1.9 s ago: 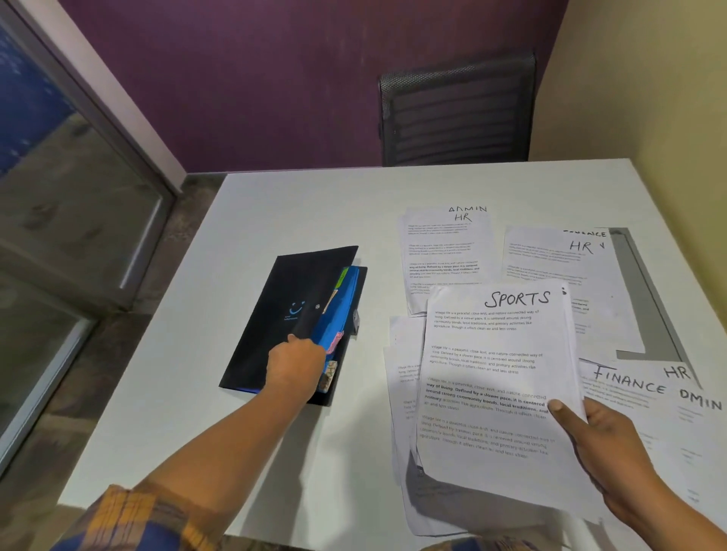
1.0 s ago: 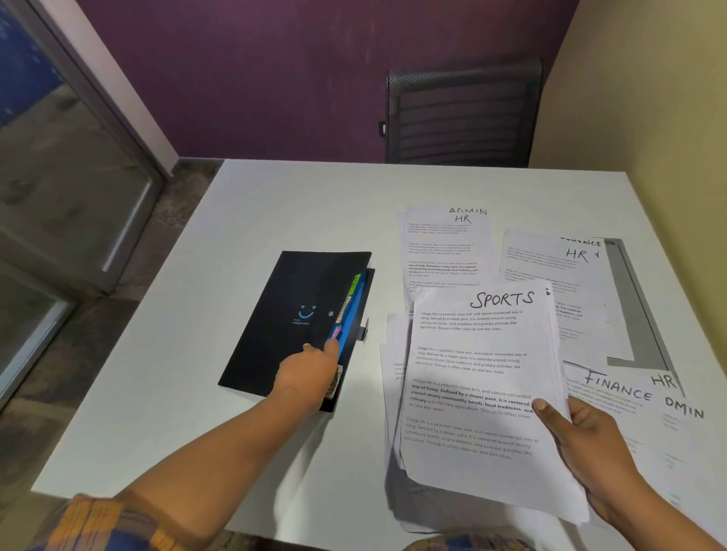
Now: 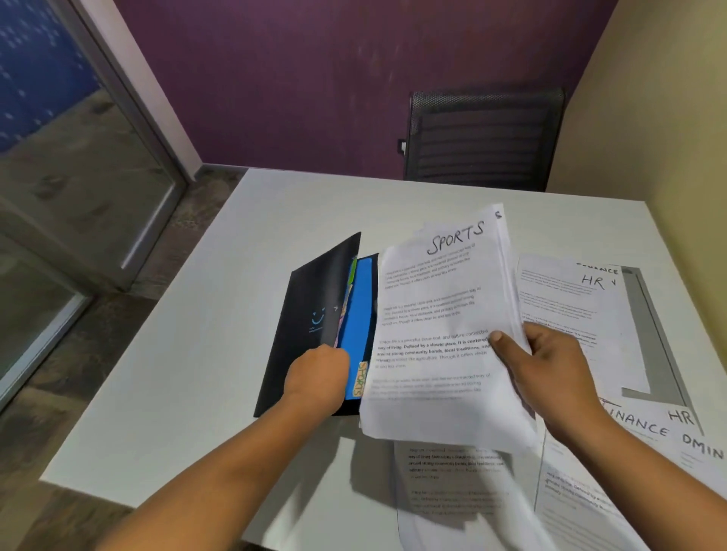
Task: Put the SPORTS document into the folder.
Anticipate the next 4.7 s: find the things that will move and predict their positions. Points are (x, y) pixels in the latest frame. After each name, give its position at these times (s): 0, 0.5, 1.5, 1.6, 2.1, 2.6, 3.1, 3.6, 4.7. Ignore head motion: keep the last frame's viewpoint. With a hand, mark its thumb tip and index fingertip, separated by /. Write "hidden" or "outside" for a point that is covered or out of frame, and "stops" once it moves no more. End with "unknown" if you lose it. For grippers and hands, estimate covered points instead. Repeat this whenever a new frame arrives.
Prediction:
black expanding folder with smiley: (318, 327) (324, 327) (327, 325) (327, 325) (327, 322) (327, 323) (330, 330) (317, 338) (319, 354)
SPORTS document stack: (445, 335) (418, 310) (388, 311) (377, 306) (371, 298) (365, 315) (367, 326) (334, 325) hidden
left hand: (328, 381)/(331, 366) (335, 381)/(343, 372) (344, 386)/(344, 367) (350, 396)/(345, 368) (352, 371)/(344, 354) (355, 369)/(346, 353) (360, 378)/(342, 359) (297, 384)/(307, 339) (339, 380)/(329, 357)
right hand: (494, 331)/(488, 343) (463, 300)/(480, 331) (418, 286)/(426, 300) (406, 289)/(417, 301) (400, 282)/(407, 304) (376, 323)/(375, 310) (381, 305)/(398, 300) (358, 297)/(363, 308) (377, 346)/(392, 339)

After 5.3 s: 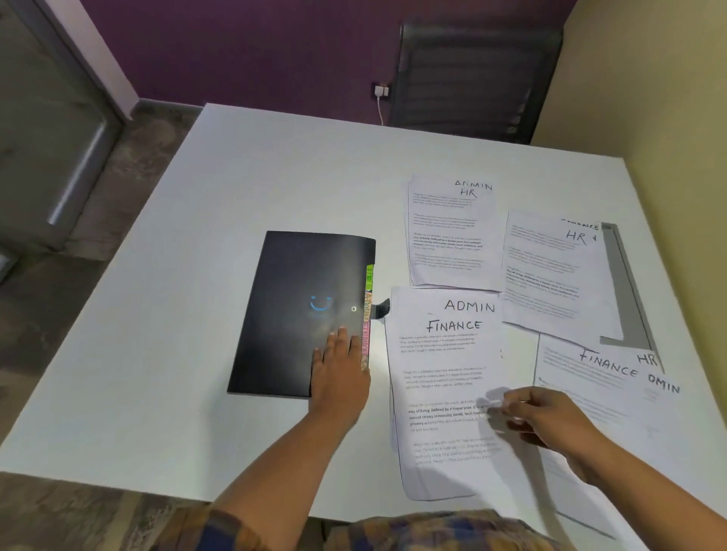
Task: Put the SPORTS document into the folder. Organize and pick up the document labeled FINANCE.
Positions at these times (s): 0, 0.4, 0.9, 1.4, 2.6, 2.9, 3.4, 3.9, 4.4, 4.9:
FINANCE sheet: (448, 403) (448, 403) (462, 401) (463, 402) (496, 390) (505, 376) (521, 359) (567, 275) (630, 345) (612, 292)
FINANCE sheet: (602, 420) (602, 420) (614, 435) (619, 444) (602, 443) (618, 434) (705, 400) (611, 407) (628, 381) (606, 374)
left hand: (364, 363)/(356, 332) (372, 365)/(359, 330) (436, 406)/(405, 400) (438, 412)/(405, 400) (431, 371)/(435, 374) (439, 367)/(440, 364) (455, 362)/(461, 351) (510, 355)/(523, 365) (548, 371)/(566, 358) (542, 347)/(548, 339)
right hand: (505, 408)/(505, 411) (507, 404)/(505, 405) (603, 435)/(604, 398) (618, 461)/(622, 413) (620, 453)/(652, 437) (643, 437)/(639, 436) outside/(710, 393) (614, 398)/(601, 376) (630, 385)/(654, 382) (618, 381)/(616, 369)

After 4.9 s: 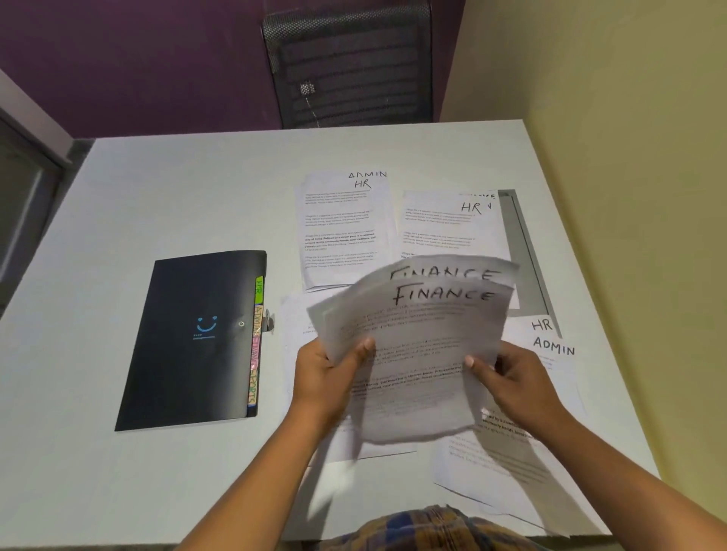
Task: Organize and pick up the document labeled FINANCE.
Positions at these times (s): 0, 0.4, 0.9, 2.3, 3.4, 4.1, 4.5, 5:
FINANCE sheet: (437, 273) (472, 275) (482, 268) (358, 285) (333, 298) (403, 328) (413, 184) (382, 163)
FINANCE sheet: (413, 361) (454, 383) (469, 369) (428, 350) (410, 341) (395, 341) (397, 305) (389, 265)
ADMIN sheet: (298, 329) (342, 373) (345, 372) (370, 420) stops
HR sheet: (445, 233) (445, 233) (445, 233) (445, 233) (445, 233) (445, 233) (457, 233) (467, 234)
left hand: (369, 342)/(371, 332) (323, 376)/(294, 378) (305, 373)/(297, 391) (379, 364)/(384, 352) (377, 372)/(378, 358) (354, 345)/(353, 323) (350, 305)/(360, 295) (348, 265)/(352, 258)
right hand: (463, 359)/(458, 348) (500, 379)/(492, 384) (511, 377)/(503, 376) (548, 393)/(572, 402) (453, 382)/(454, 363) (425, 351)/(435, 343) (447, 302)/(438, 304) (469, 271)/(491, 288)

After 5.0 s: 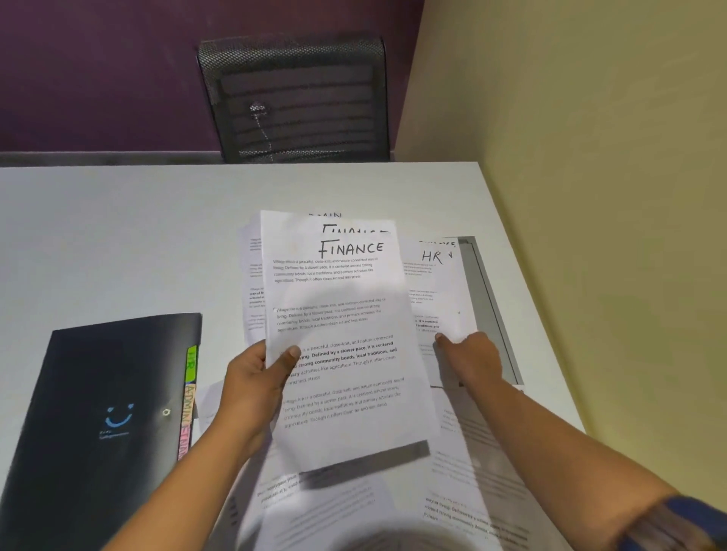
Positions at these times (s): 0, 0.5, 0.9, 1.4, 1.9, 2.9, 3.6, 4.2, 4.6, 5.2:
FINANCE sheet: (335, 227) (320, 273) (320, 274) (320, 274) (321, 274) (321, 275) (316, 269) (334, 291) (331, 289) (364, 452)
FINANCE sheet: (346, 347) (331, 361) (328, 364) (329, 363) (330, 360) (332, 363) (326, 388) (336, 312) (331, 328) (364, 459)
FINANCE sheet with bold heading: (443, 242) (443, 242) (443, 242) (443, 242) (437, 262) (467, 284) (455, 371) outside outside outside
HR sheet: (432, 298) (409, 306) (406, 307) (407, 315) (408, 332) (433, 338) stops
ADMIN sheet: hidden (417, 244) (412, 245) (413, 252) (412, 252) (439, 254) stops
left hand: (297, 350)/(302, 339) (295, 369)/(296, 359) (295, 371)/(294, 360) (296, 374)/(296, 363) (294, 375)/(293, 364) (294, 373)/(294, 361) (296, 396)/(300, 381) (303, 480)/(306, 449) (302, 487)/(305, 454) (315, 474)/(311, 460)
right hand: (435, 335)/(458, 350) (424, 345)/(453, 343) (425, 347)/(444, 349) (433, 359)/(438, 357) (441, 329)/(458, 335) (508, 297)/(508, 305) (542, 375)/(534, 372) (413, 467)/(405, 456) (416, 457)/(411, 430) (406, 467)/(408, 441)

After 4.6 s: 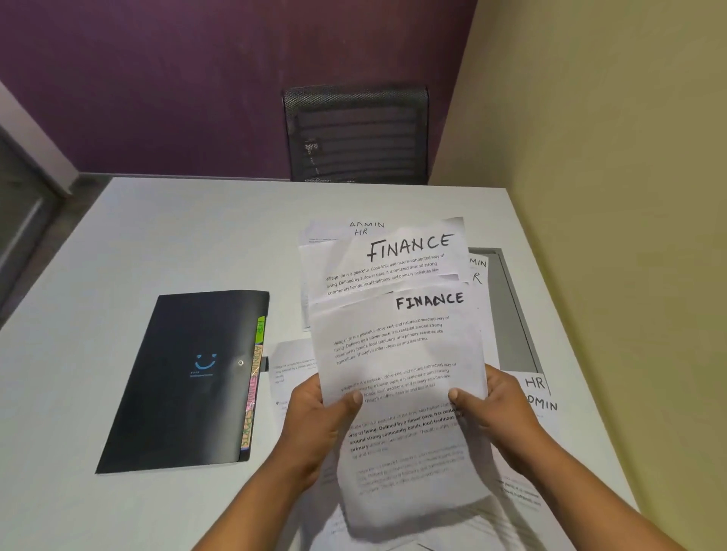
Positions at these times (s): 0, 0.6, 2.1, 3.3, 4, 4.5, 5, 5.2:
FINANCE sheet: (389, 256) (409, 370) hidden hidden hidden hidden hidden hidden
FINANCE sheet: (386, 285) (409, 374) hidden hidden hidden hidden hidden hidden
FINANCE sheet with bold heading: (407, 403) (405, 384) (420, 298) stops
HR sheet: (335, 235) (335, 235) (342, 261) (338, 279) (336, 278) (340, 274) (339, 280) (342, 281)
ADMIN sheet: (366, 224) (366, 224) (366, 224) (352, 225) (346, 226) (338, 217) (332, 230) hidden
left hand: (360, 396)/(363, 374) (373, 380)/(372, 366) (332, 294)/(332, 302) (308, 271)/(312, 278) (316, 279)/(321, 284) (294, 257)/(302, 269) (298, 279)/(297, 282) (311, 298)/(312, 296)
right hand: (447, 392)/(444, 372) (440, 387)/(442, 369) (450, 313)/(447, 312) (450, 316)/(451, 320) stops

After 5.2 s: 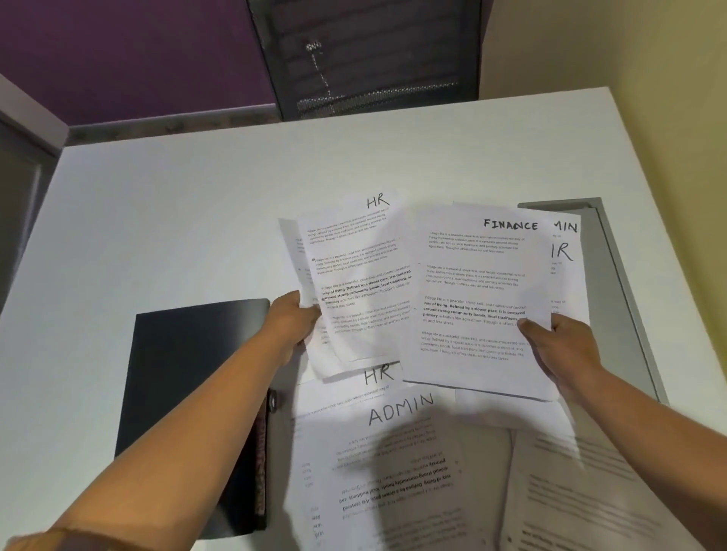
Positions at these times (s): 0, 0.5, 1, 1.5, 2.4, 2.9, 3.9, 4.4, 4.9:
FINANCE sheet: hidden hidden hidden hidden hidden hidden hidden (501, 335) (484, 388)
FINANCE sheet with bold heading: (479, 298) (480, 300) (479, 297) (481, 297) (480, 295) (479, 296) (485, 334) (494, 388) hidden
FINANCE sheet: hidden hidden hidden hidden hidden (306, 253) (468, 524) outside outside
HR sheet: (361, 282) (366, 288) (365, 286) (365, 287) (383, 268) (309, 379) stops
left hand: (321, 307)/(323, 306) (328, 292)/(320, 301) (340, 286)/(330, 303) (358, 319)/(343, 307) (352, 287)/(351, 300) (295, 275)/(280, 264) (351, 524)/(335, 484) outside/(353, 542) outside

